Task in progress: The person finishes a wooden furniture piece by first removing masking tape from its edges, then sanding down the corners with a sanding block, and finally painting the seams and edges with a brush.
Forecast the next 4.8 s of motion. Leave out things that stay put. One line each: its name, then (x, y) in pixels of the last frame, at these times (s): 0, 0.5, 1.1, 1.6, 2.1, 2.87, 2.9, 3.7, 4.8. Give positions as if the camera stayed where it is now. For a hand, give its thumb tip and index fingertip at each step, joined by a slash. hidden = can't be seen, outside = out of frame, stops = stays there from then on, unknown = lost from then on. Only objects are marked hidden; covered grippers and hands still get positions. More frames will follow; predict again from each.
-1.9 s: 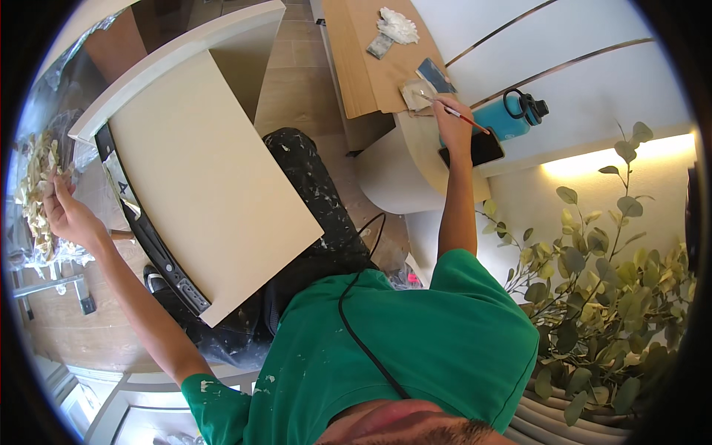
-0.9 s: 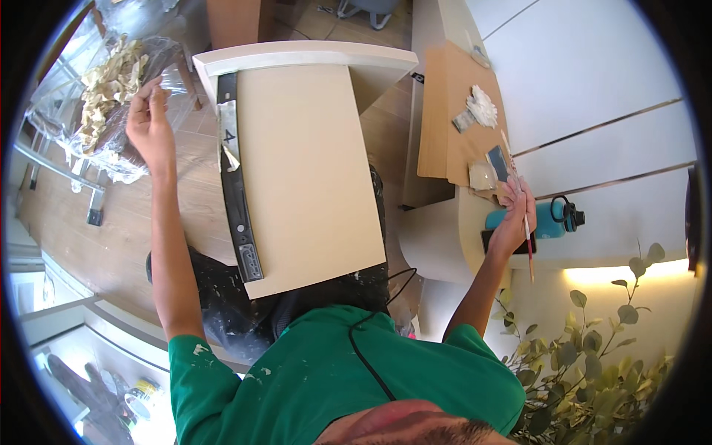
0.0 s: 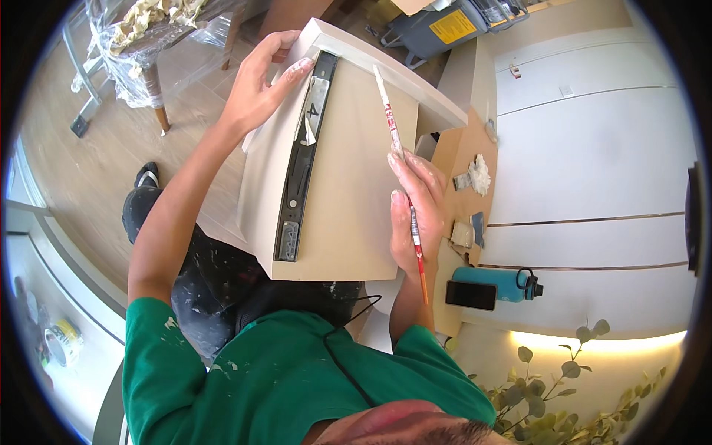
thin red-handled paintbrush: (407, 184) (407, 176) (415, 179) (421, 180) (433, 187) (438, 202) (438, 201) (425, 189) (385, 161)
right hand: (398, 192)/(393, 160) (401, 182)/(394, 148) (410, 187)/(405, 155) (413, 182)/(411, 152) (426, 185)/(424, 158) (431, 197)/(432, 168) (430, 194)/(431, 166) (416, 185)/(415, 153) (377, 161)/(365, 125)

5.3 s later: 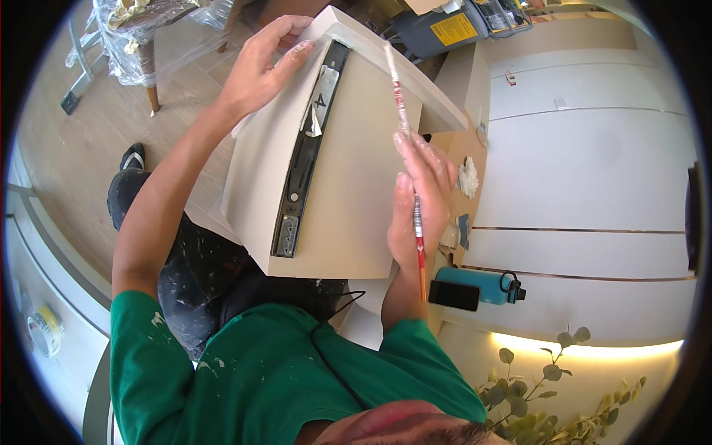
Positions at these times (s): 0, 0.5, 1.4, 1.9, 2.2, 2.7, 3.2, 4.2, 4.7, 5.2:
beige wooden drawer with black slide rail: (344, 159) (340, 156) (334, 155) (314, 149) (307, 148) (299, 148) (299, 146) (323, 155) stops
thin red-handled paintbrush: (412, 169) (397, 167) (464, 218) (475, 254) (470, 253) (469, 253) (469, 254) (474, 262) (473, 277) (472, 268)
left hand: (308, 45)/(312, 24) (304, 44)/(310, 24) (303, 5)/outside (346, 30)/(325, 30) (356, 40)/(337, 35) (383, 58)/(370, 35) (408, 80)/(386, 41) (401, 165)/(432, 74) outside (206, 60)/(204, 37)
right hand: (401, 175)/(398, 140) (386, 170)/(380, 135) (460, 224)/(463, 195) (469, 260)/(475, 235) (467, 260)/(472, 237) (465, 261)/(471, 239) (466, 261)/(472, 239) (470, 270)/(478, 247) (478, 271)/(481, 257) (467, 251)/(462, 248)

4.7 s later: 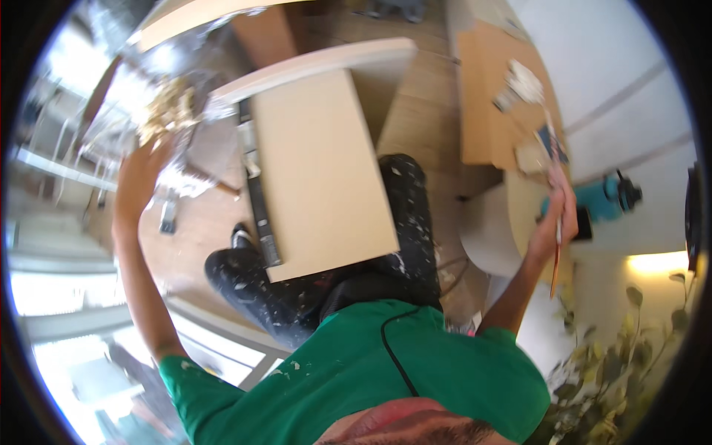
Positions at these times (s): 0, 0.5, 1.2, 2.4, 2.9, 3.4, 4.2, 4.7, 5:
beige wooden drawer with black slide rail: (314, 167) (314, 167) (314, 167) (332, 162) stops
thin red-handled paintbrush: (558, 200) (572, 185) (573, 187) (324, 157) (311, 147) (309, 151) (307, 150) (305, 147) (313, 145)
left hand: (168, 147)/(161, 136) (221, 156)/(211, 143) (226, 160)/(216, 145) (251, 119)/(235, 100) (247, 115)/(236, 98) stops
right hand: (560, 190)/(558, 169) (556, 167)/(552, 167) (555, 173)/(551, 173) (328, 162)/(298, 133) (312, 151)/(279, 125) (311, 154)/(276, 130) (310, 152)/(274, 130) (301, 149)/(277, 122) (313, 149)/(281, 121)

